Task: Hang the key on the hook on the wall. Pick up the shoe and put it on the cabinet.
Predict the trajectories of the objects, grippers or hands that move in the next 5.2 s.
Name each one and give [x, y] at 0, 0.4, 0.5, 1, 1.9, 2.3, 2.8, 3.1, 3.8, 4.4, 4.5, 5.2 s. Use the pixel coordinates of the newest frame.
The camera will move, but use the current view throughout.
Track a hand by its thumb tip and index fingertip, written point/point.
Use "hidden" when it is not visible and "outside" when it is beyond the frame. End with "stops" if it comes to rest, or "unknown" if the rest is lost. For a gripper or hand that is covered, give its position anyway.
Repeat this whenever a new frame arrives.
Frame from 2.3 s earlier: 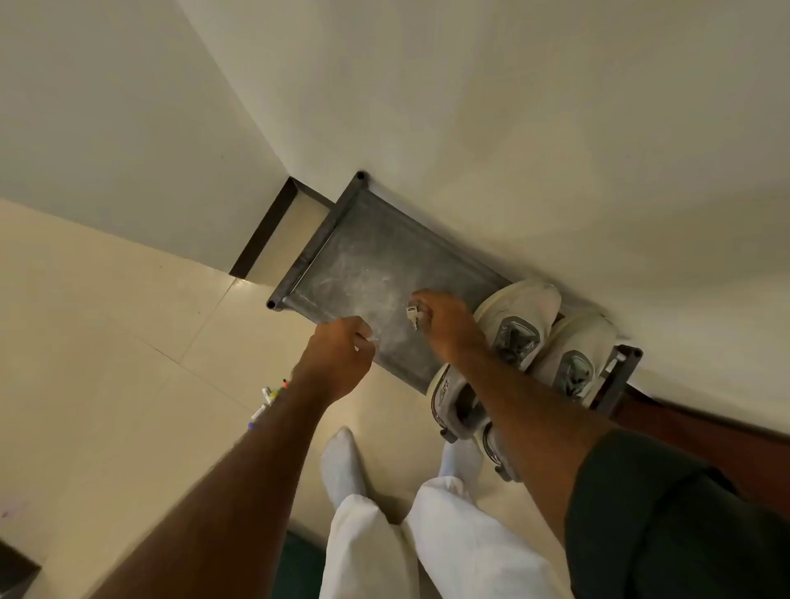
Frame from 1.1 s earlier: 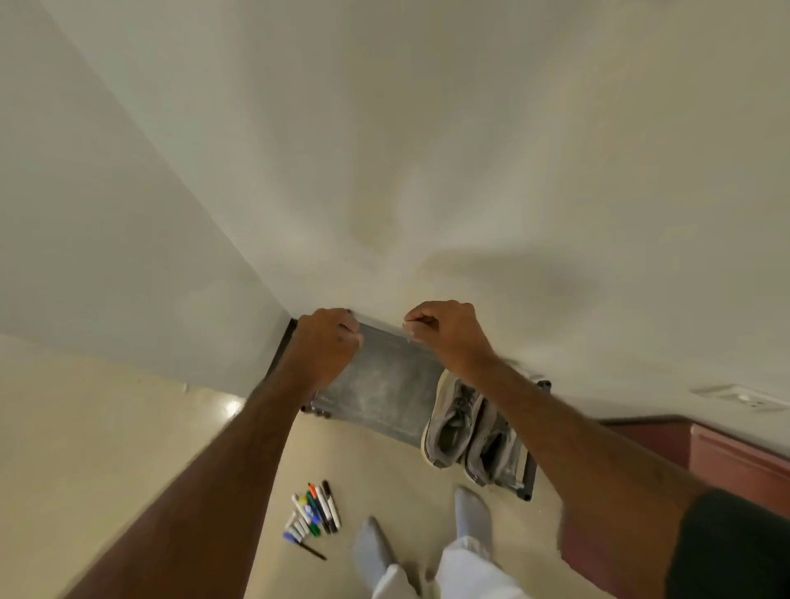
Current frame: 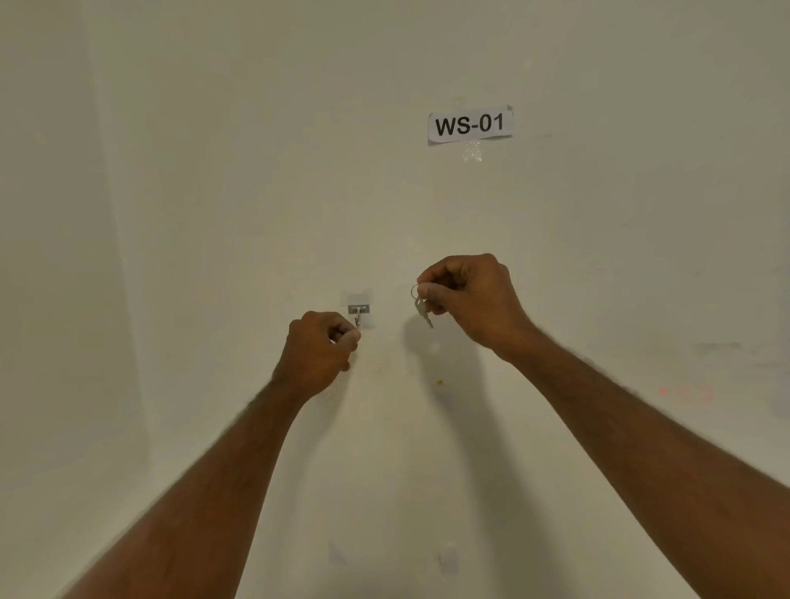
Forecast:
small metal key on a ring: [423, 310] [368, 327] [364, 326] [356, 335] [358, 347] [358, 347] hidden hidden hidden hidden hidden hidden
left hand: [348, 335]/[349, 345] [324, 344]/[325, 350] [321, 342]/[324, 348] [320, 350]/[324, 356] [324, 392]/[323, 401] [360, 577]/[348, 591] outside outside outside outside outside outside
right hand: [421, 291]/[419, 293] [376, 310]/[371, 310] [375, 311]/[370, 313] [368, 315]/[364, 317] [383, 359]/[377, 367] [438, 568]/[434, 576] outside outside outside outside outside outside

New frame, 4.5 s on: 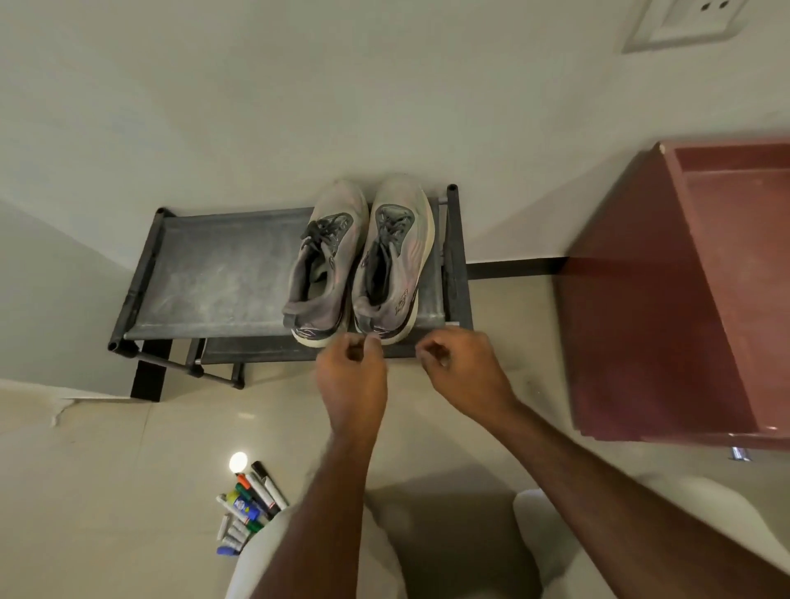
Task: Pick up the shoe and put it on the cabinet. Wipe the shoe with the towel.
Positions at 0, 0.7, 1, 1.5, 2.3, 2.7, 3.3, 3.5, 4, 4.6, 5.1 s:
grey sneaker: [393, 259] [393, 259] [391, 264] [420, 263] outside outside outside outside outside outside [758, 302]
left hand: [371, 343]/[378, 351] [381, 383]/[375, 376] [361, 356]/[350, 347] [447, 306]/[400, 300] outside outside outside outside outside outside [778, 350]/[727, 299]
right hand: [420, 355]/[417, 354] [452, 409]/[449, 404] [410, 356]/[397, 307] [456, 315]/[467, 316] outside outside outside outside outside outside outside

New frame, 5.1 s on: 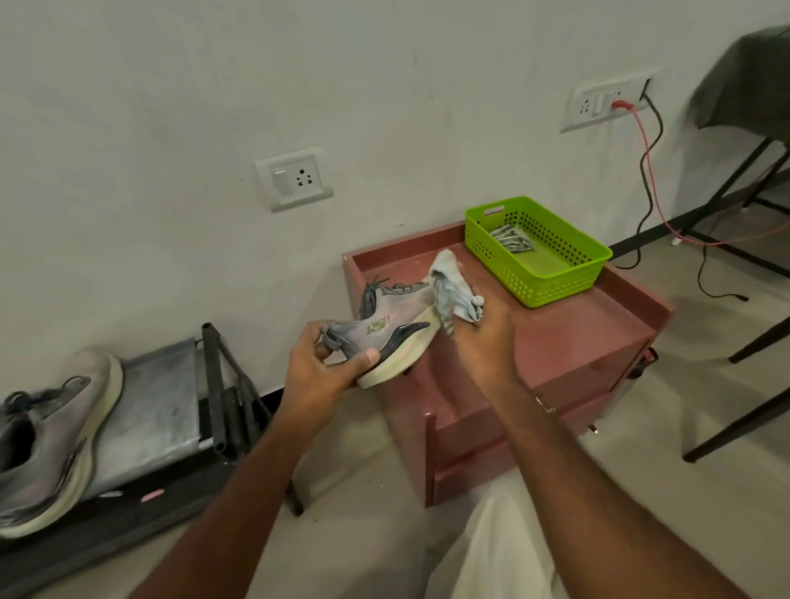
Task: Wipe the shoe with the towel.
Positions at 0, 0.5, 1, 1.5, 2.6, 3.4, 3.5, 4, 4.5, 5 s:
grey sneaker: [389, 329] [392, 309] [404, 313] [396, 321] [399, 322] [402, 319] [395, 322] [395, 324] [397, 322] [390, 324]
striped white and grey towel: [454, 291] [353, 350] [344, 347] [421, 322] [393, 318] [370, 320] [409, 315] [416, 317] [378, 316] [401, 320]
left hand: [377, 352]/[346, 332] [390, 370]/[345, 330] [379, 372]/[358, 336] [367, 352]/[355, 330] [409, 359]/[378, 331] [387, 355]/[365, 335] stops
right hand: [448, 312]/[440, 292] [391, 365]/[359, 331] [376, 365]/[347, 336] [447, 340]/[427, 305] [428, 343]/[399, 298] [400, 339]/[384, 307] [424, 326]/[414, 305] [430, 331]/[422, 306] [405, 338]/[389, 311] [413, 326]/[408, 311]

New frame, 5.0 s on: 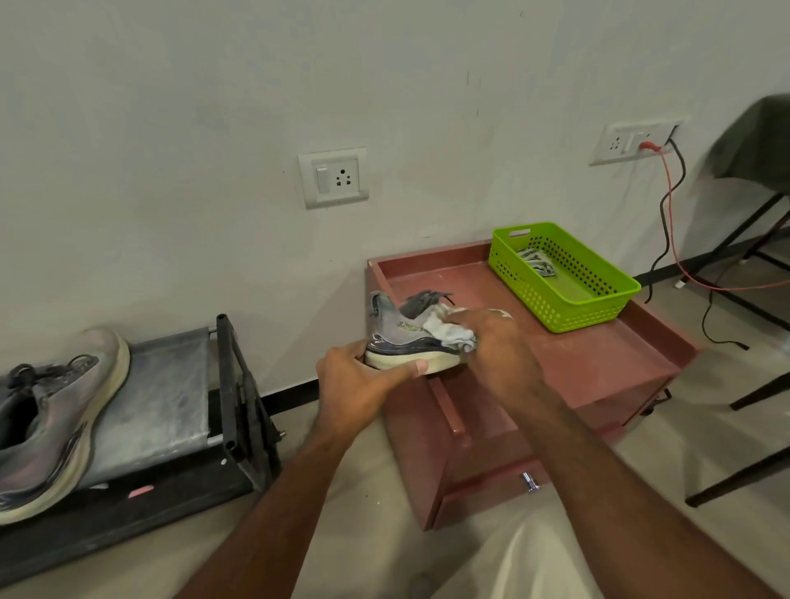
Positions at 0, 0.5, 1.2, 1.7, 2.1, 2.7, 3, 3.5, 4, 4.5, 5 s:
grey sneaker: [423, 333] [437, 322] [423, 317] [421, 317] [427, 321] [435, 325] [423, 318] [416, 323] [410, 329] [413, 332] [426, 331]
striped white and grey towel: [449, 329] [404, 327] [476, 315] [431, 323] [458, 316] [473, 329] [461, 310] [451, 321] [444, 325] [436, 327] [413, 333]
left hand: [424, 365]/[403, 342] [418, 355]/[397, 343] [403, 336]/[385, 349] [407, 335]/[392, 330] [418, 347]/[399, 325] [419, 350]/[403, 326] [404, 342]/[386, 325] [402, 348]/[385, 332] [397, 352]/[382, 336] [396, 357]/[383, 337] [392, 361]/[379, 340]
right hand: [450, 337]/[443, 322] [424, 349]/[406, 314] [479, 342]/[473, 300] [442, 345]/[425, 303] [462, 331]/[457, 304] [479, 338]/[470, 322] [466, 330]/[450, 292] [459, 331]/[454, 318] [458, 329]/[450, 318] [445, 331]/[440, 327] [440, 346]/[419, 319]

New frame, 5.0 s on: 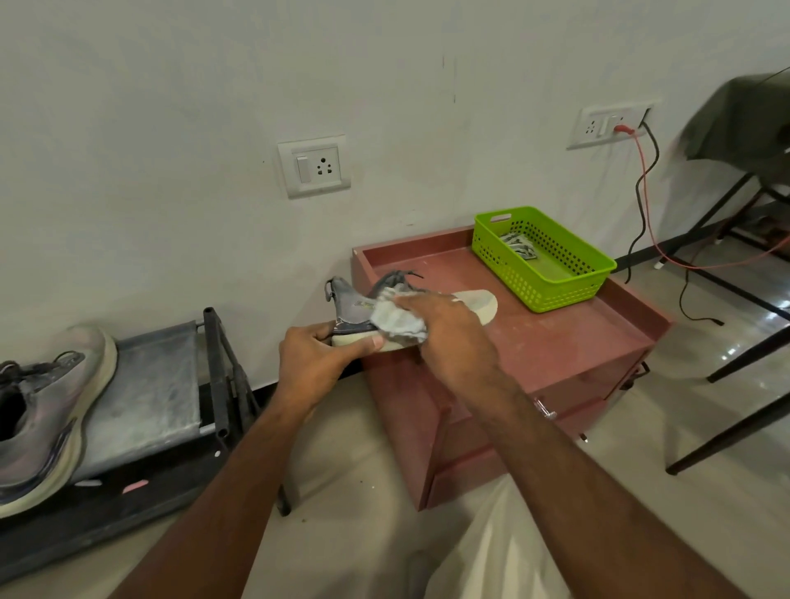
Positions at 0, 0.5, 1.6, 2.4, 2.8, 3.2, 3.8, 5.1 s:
grey sneaker: [410, 312] [420, 314] [414, 319] [408, 322] [412, 314] [410, 317] [390, 312] [405, 323]
striped white and grey towel: [397, 316] [375, 315] [415, 330] [422, 335] [389, 336] [471, 317] [470, 296] [406, 331]
left hand: [377, 342]/[364, 324] [390, 347]/[370, 328] [395, 373]/[373, 331] [393, 362]/[362, 329] [379, 343]/[360, 332] [390, 349]/[362, 324] [367, 323]/[353, 330] [383, 350]/[366, 333]
right hand: [424, 327]/[403, 302] [402, 336]/[372, 292] [442, 355]/[409, 320] [436, 352]/[422, 322] [410, 350]/[383, 316] [472, 328]/[472, 301] [475, 319]/[468, 279] [431, 341]/[403, 313]

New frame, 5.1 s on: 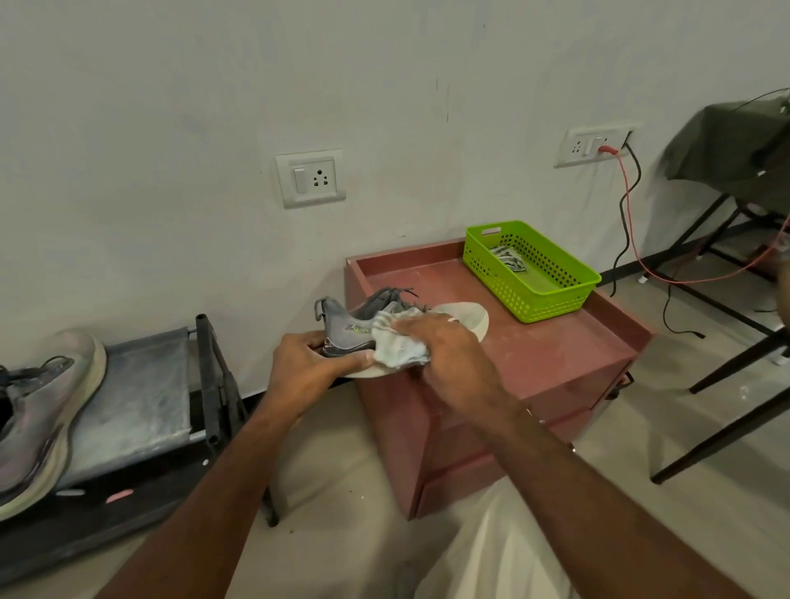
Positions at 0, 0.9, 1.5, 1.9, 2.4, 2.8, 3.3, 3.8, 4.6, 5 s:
grey sneaker: [397, 331] [412, 324] [427, 333] [425, 328] [436, 328] [428, 327] [427, 315] [428, 335] [445, 336] [446, 347]
striped white and grey towel: [399, 340] [470, 335] [466, 343] [465, 329] [470, 278] [400, 330] [389, 330] [427, 295] [417, 331] [460, 323]
left hand: [375, 358]/[360, 341] [363, 314]/[346, 284] [460, 406]/[395, 325] [465, 402]/[389, 320] [419, 394]/[395, 320] [423, 387]/[400, 332] [425, 388]/[393, 334] [415, 373]/[386, 322] [406, 360]/[400, 323] [408, 363]/[396, 325]
right hand: [422, 349]/[396, 321] [464, 344]/[453, 323] [466, 362]/[451, 343] [463, 347]/[457, 327] [490, 314]/[481, 271] [413, 328]/[411, 322] [414, 354]/[390, 328] [451, 329]/[428, 291] [434, 342]/[408, 311] [462, 318]/[462, 304]

